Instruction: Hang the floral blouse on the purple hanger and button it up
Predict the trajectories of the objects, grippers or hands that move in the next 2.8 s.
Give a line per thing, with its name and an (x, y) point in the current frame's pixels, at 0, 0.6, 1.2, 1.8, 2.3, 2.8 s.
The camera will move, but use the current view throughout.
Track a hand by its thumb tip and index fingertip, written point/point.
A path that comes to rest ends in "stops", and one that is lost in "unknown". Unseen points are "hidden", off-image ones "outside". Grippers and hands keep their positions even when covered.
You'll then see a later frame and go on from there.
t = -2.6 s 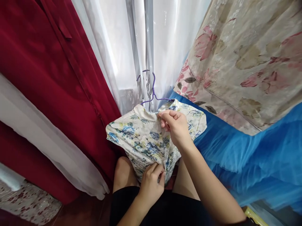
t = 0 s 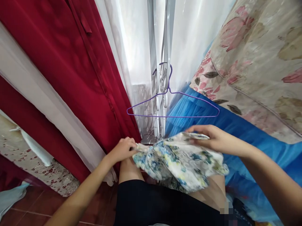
white and blue floral blouse: (179, 162) (154, 138) (153, 142) (167, 138) (178, 139) (169, 137)
left hand: (140, 151)/(137, 152) (130, 109)/(131, 108) (144, 111)/(150, 104) (142, 111)/(144, 109) (140, 108)/(143, 105) (144, 98)/(135, 107)
right hand: (187, 137)/(181, 126) (171, 122)/(179, 129) (177, 130)/(175, 127) (202, 116)/(208, 103) unknown

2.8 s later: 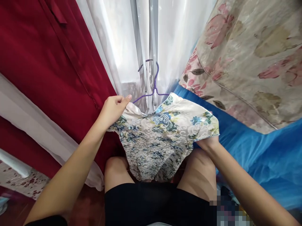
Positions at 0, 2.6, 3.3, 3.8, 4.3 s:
white and blue floral blouse: (158, 135) (146, 145) (145, 139) (148, 138) (146, 140)
purple wire hanger: (155, 94) (146, 98) stops
left hand: (132, 96)/(122, 107) (132, 166)/(141, 160) (123, 165)/(119, 163) (151, 166)/(152, 170) (153, 168)/(153, 172)
right hand: (215, 108)/(199, 107) (175, 167)/(169, 165) (161, 163)/(165, 170) (150, 165)/(154, 173) (147, 114)/(148, 119)

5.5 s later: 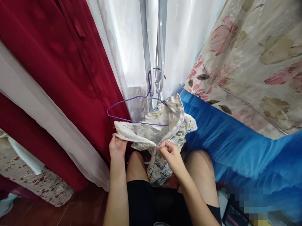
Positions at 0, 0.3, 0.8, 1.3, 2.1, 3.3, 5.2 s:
white and blue floral blouse: (159, 135) (163, 157) (172, 189) (196, 141) (164, 142) (158, 136) (157, 138)
purple wire hanger: (144, 105) (144, 105) (144, 105) (144, 105) (144, 105) (128, 98) (163, 95)
left hand: (114, 133)/(116, 134) (138, 145)/(141, 147) (171, 166)/(168, 148) (175, 161)/(178, 159) (125, 143)/(122, 144) (124, 106)/(125, 107) (142, 154)/(139, 146)
right hand: (159, 147)/(163, 153) (168, 160)/(172, 162) (175, 177)/(165, 173) (205, 116)/(207, 119) (176, 108)/(175, 106) (194, 99)/(189, 110) (201, 125)/(200, 97)

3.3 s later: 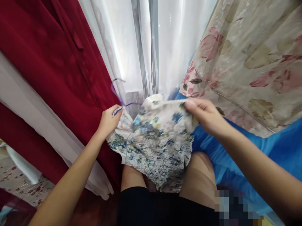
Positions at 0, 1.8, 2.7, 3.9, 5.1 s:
white and blue floral blouse: (155, 139) (154, 141) (155, 144) (161, 137) (160, 136)
purple wire hanger: (126, 104) (158, 100) (160, 107) stops
left hand: (122, 111)/(123, 113) (140, 158)/(138, 151) (151, 179)/(150, 169) (165, 170)/(162, 163) (169, 173)/(170, 177)
right hand: (185, 103)/(182, 113) (195, 127)/(192, 101) (168, 165)/(168, 172) (167, 166)/(170, 175) (170, 161)/(176, 173)

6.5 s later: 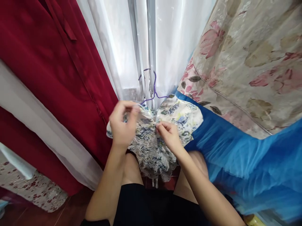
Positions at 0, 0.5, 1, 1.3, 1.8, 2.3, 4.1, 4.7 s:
white and blue floral blouse: (153, 135) (164, 132) (179, 160) (167, 192) (160, 199) (147, 152) (161, 145) (157, 141)
purple wire hanger: (155, 95) (155, 95) (155, 95) (155, 95) (155, 95) (155, 95) (154, 100) (146, 104)
left hand: (137, 106)/(136, 107) (130, 141)/(130, 142) (162, 154)/(166, 156) (180, 166)/(179, 154) (144, 183)/(137, 183) (116, 129)/(116, 131) (118, 117)/(118, 115) (108, 125)/(111, 125)
right hand: (157, 124)/(159, 134) (168, 146)/(167, 155) (174, 154)/(172, 161) (169, 165)/(156, 169) outside/(166, 204) (172, 153)/(159, 131) unknown

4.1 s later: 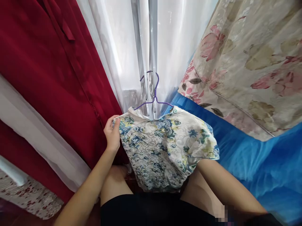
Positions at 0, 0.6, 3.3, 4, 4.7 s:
white and blue floral blouse: (163, 148) (159, 144) (143, 148) (140, 151) (148, 142)
purple wire hanger: (155, 102) (145, 107) stops
left hand: (119, 119)/(119, 117) (109, 127)/(111, 127) (123, 171)/(133, 164) (130, 177)/(128, 167) (154, 174)/(154, 182)

